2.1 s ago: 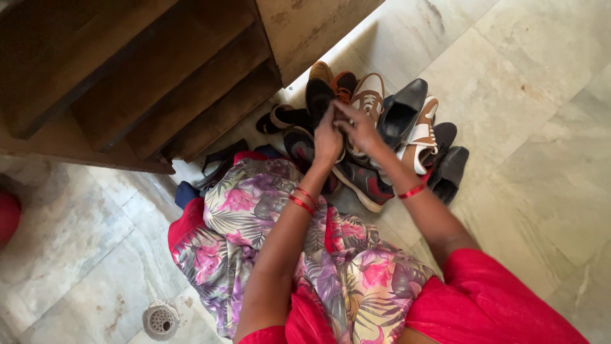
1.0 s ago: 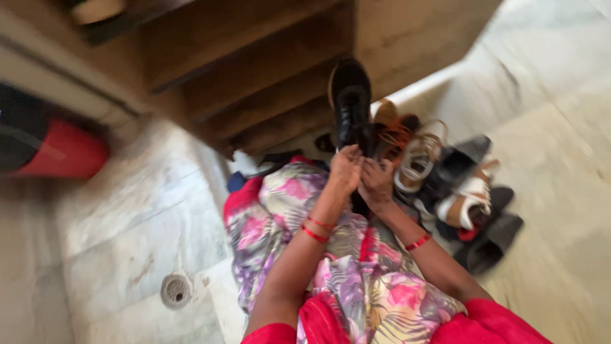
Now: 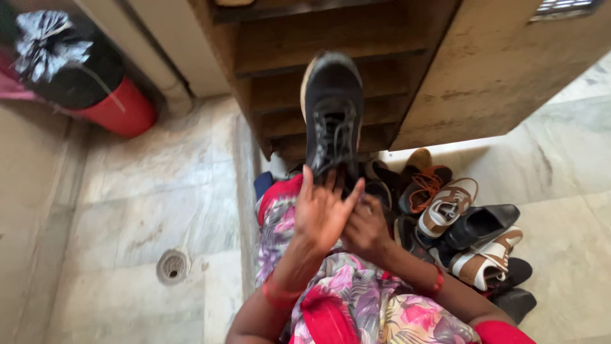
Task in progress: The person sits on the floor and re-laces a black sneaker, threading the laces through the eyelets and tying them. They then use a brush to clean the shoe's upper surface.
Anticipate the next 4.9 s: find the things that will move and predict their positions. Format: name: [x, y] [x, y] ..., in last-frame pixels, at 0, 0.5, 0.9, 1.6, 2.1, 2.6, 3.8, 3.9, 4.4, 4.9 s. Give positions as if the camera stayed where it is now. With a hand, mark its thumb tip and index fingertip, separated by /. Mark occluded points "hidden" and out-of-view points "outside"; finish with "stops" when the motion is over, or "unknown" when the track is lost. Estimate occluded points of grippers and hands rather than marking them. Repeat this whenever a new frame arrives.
black sneaker: [333, 122] [335, 160] [328, 156] [331, 165] [328, 169] [328, 169] [333, 164] [341, 167] [327, 146] [321, 142]
black shoelace: [334, 136] [336, 174] [337, 159] [334, 162] [330, 163] [327, 164] [334, 173] [342, 174] [330, 154] [323, 151]
left hand: [302, 171]/[332, 160] [303, 196]/[332, 186] [296, 195]/[322, 182] [323, 173]/[321, 165] [238, 153]/[251, 149] [231, 177]/[219, 172] [310, 188]/[304, 179] [312, 188]/[306, 177] [307, 170]/[301, 159] [298, 165]/[292, 155]
right hand: [337, 225]/[337, 218] [348, 202]/[352, 184] [432, 91]/[427, 82] [342, 175]/[343, 171] [450, 150]/[447, 155] [488, 106]/[496, 105] [352, 218]/[348, 207] [376, 221]/[363, 210] [349, 200]/[357, 187] [351, 189]/[345, 181]

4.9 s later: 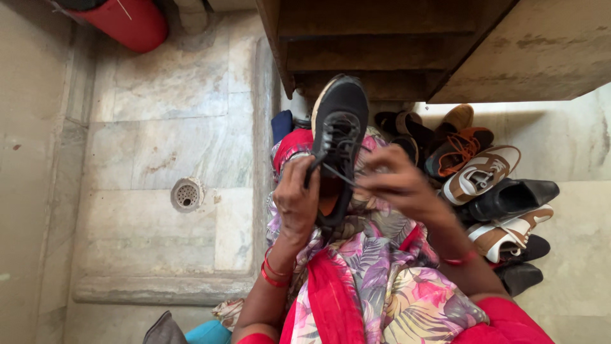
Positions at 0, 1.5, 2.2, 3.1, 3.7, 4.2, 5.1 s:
black sneaker: [337, 148] [336, 143] [336, 144] [320, 158] [322, 163] [319, 161] [326, 157]
black shoelace: [338, 158] [339, 141] [340, 139] [322, 152] [317, 163] [315, 156] [325, 148]
left hand: [314, 167]/[309, 158] [334, 182]/[336, 155] [338, 171]/[346, 155] [335, 195]/[313, 185] [260, 182]/[268, 185] [325, 187]/[322, 183] [318, 177]/[308, 161]
right hand: [364, 195]/[359, 186] [344, 188]/[359, 171] [346, 185]/[356, 178] [347, 179]/[357, 178] [352, 179]/[361, 179] [346, 186]/[355, 185] [343, 169]/[346, 164]

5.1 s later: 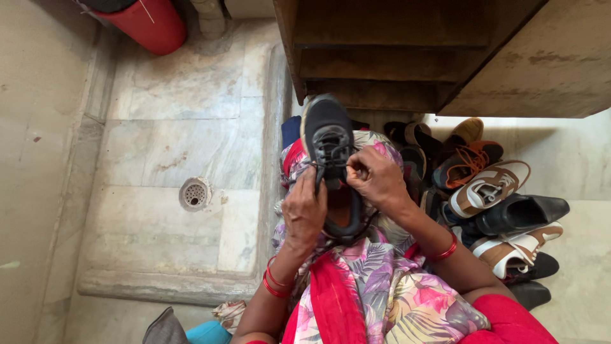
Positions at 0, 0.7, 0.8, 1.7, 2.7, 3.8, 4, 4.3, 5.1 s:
black sneaker: [331, 161] [344, 151] [343, 154] [345, 132] [345, 130] [341, 128] [338, 126] [345, 131] [349, 132]
black shoelace: [331, 152] [345, 148] [346, 148] [360, 138] [355, 130] [350, 121] [349, 116] [355, 123] [362, 124]
left hand: [323, 179]/[314, 163] [357, 197]/[349, 188] [364, 208]/[357, 201] [349, 163]/[337, 144] [350, 160]/[336, 139] [358, 160]/[342, 138] [353, 162]/[342, 137] [355, 163]/[341, 139] [357, 169]/[349, 148]
right hand: [348, 173]/[351, 168] [367, 159]/[365, 157] [363, 157]/[360, 157] [393, 176]/[390, 176] [364, 164]/[370, 144] [358, 136]/[356, 127] [348, 135]/[352, 129] [361, 124]/[364, 119] [361, 139]/[361, 137]

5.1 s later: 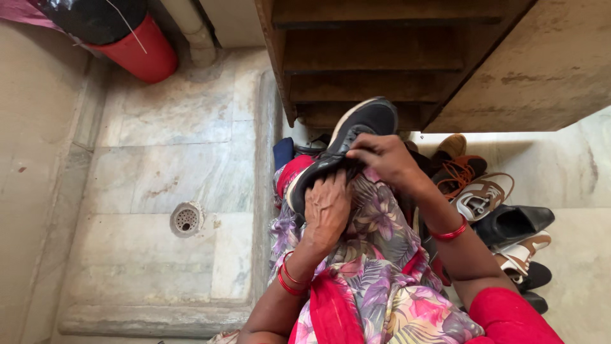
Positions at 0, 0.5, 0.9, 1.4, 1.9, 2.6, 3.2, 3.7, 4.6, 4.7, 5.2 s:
black sneaker: [341, 150] [336, 152] [342, 154] [342, 154] [337, 154] [344, 153] [340, 153] [342, 153] [341, 158] [341, 158] [339, 166]
black shoelace: [352, 141] [347, 144] [361, 142] [365, 141] [353, 144] [360, 147] [360, 145] [359, 146] [352, 146] [350, 148] [340, 151]
left hand: [351, 184]/[341, 165] [349, 185]/[342, 162] [351, 187]/[344, 163] [349, 187]/[346, 164] [350, 190]/[347, 166] [356, 186]/[345, 159] [352, 186]/[349, 161] [351, 186]/[348, 168] [347, 188]/[339, 171] [348, 188]/[332, 171] [332, 167]/[326, 157]
right hand: [352, 156]/[352, 154] [357, 154]/[348, 138] [382, 123]/[383, 115] [433, 107]/[425, 101] [358, 145]/[347, 141] [465, 136]/[472, 130] [356, 151]/[357, 151] [357, 151]/[359, 154] [351, 158]/[350, 156] [347, 160]/[345, 158] [347, 163]/[346, 154]

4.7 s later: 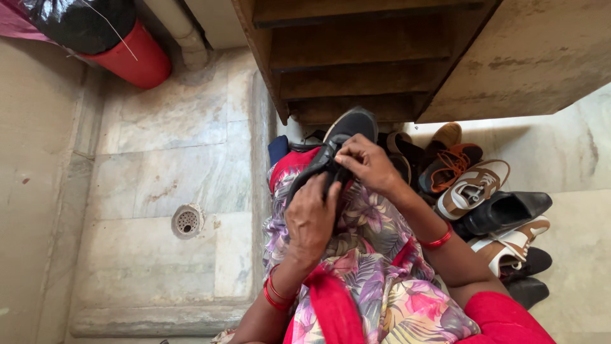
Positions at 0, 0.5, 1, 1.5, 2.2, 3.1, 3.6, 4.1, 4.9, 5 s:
black shoelace: [340, 146] [330, 150] [330, 151] [322, 156] [332, 158] [338, 155] [337, 156] [340, 155] [340, 159] [338, 162]
left hand: [340, 187]/[322, 171] [323, 167]/[316, 157] [323, 164]/[313, 152] [285, 155]/[291, 154] [316, 179]/[321, 173] [323, 184]/[311, 152] [323, 179]/[321, 161] [320, 182]/[317, 159] [327, 180]/[316, 152] [328, 181]/[317, 154]
right hand: [338, 158]/[336, 157] [339, 162]/[337, 153] [347, 161]/[342, 157] [347, 163]/[341, 161] [335, 171]/[336, 161] [347, 159]/[347, 158] [338, 166]/[341, 163] [350, 162]/[350, 162] [352, 161]/[351, 155] [343, 170]/[343, 166]

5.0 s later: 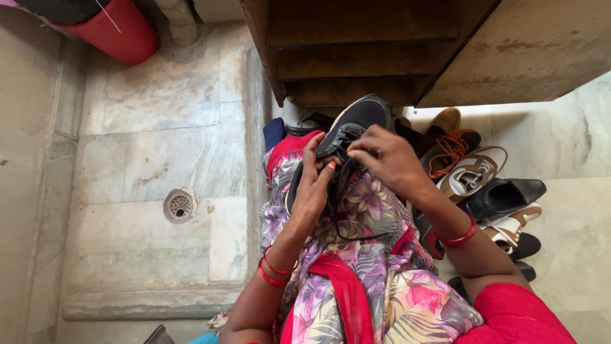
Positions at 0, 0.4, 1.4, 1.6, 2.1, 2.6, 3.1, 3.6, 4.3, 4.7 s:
black sneaker: [338, 151] [340, 152] [342, 150] [342, 151] [346, 154] [346, 151] [346, 155] [350, 152] stops
black shoelace: [347, 144] [347, 142] [351, 140] [351, 140] [358, 147] [355, 139] [364, 136] [361, 141] [365, 141] [368, 145]
left hand: [333, 165]/[323, 135] [351, 180]/[326, 138] [358, 179]/[347, 181] [361, 178]/[351, 174] [359, 180]/[352, 166] [358, 178]/[352, 163] [363, 184]/[360, 171] stops
right hand: [351, 154]/[351, 149] [345, 156]/[345, 153] [346, 167]/[348, 160] [349, 163]/[349, 156] [336, 132]/[343, 123] [353, 145]/[359, 141] [372, 99]/[370, 102] [356, 159]/[363, 154] [363, 149]/[378, 147] [388, 132]/[398, 130]

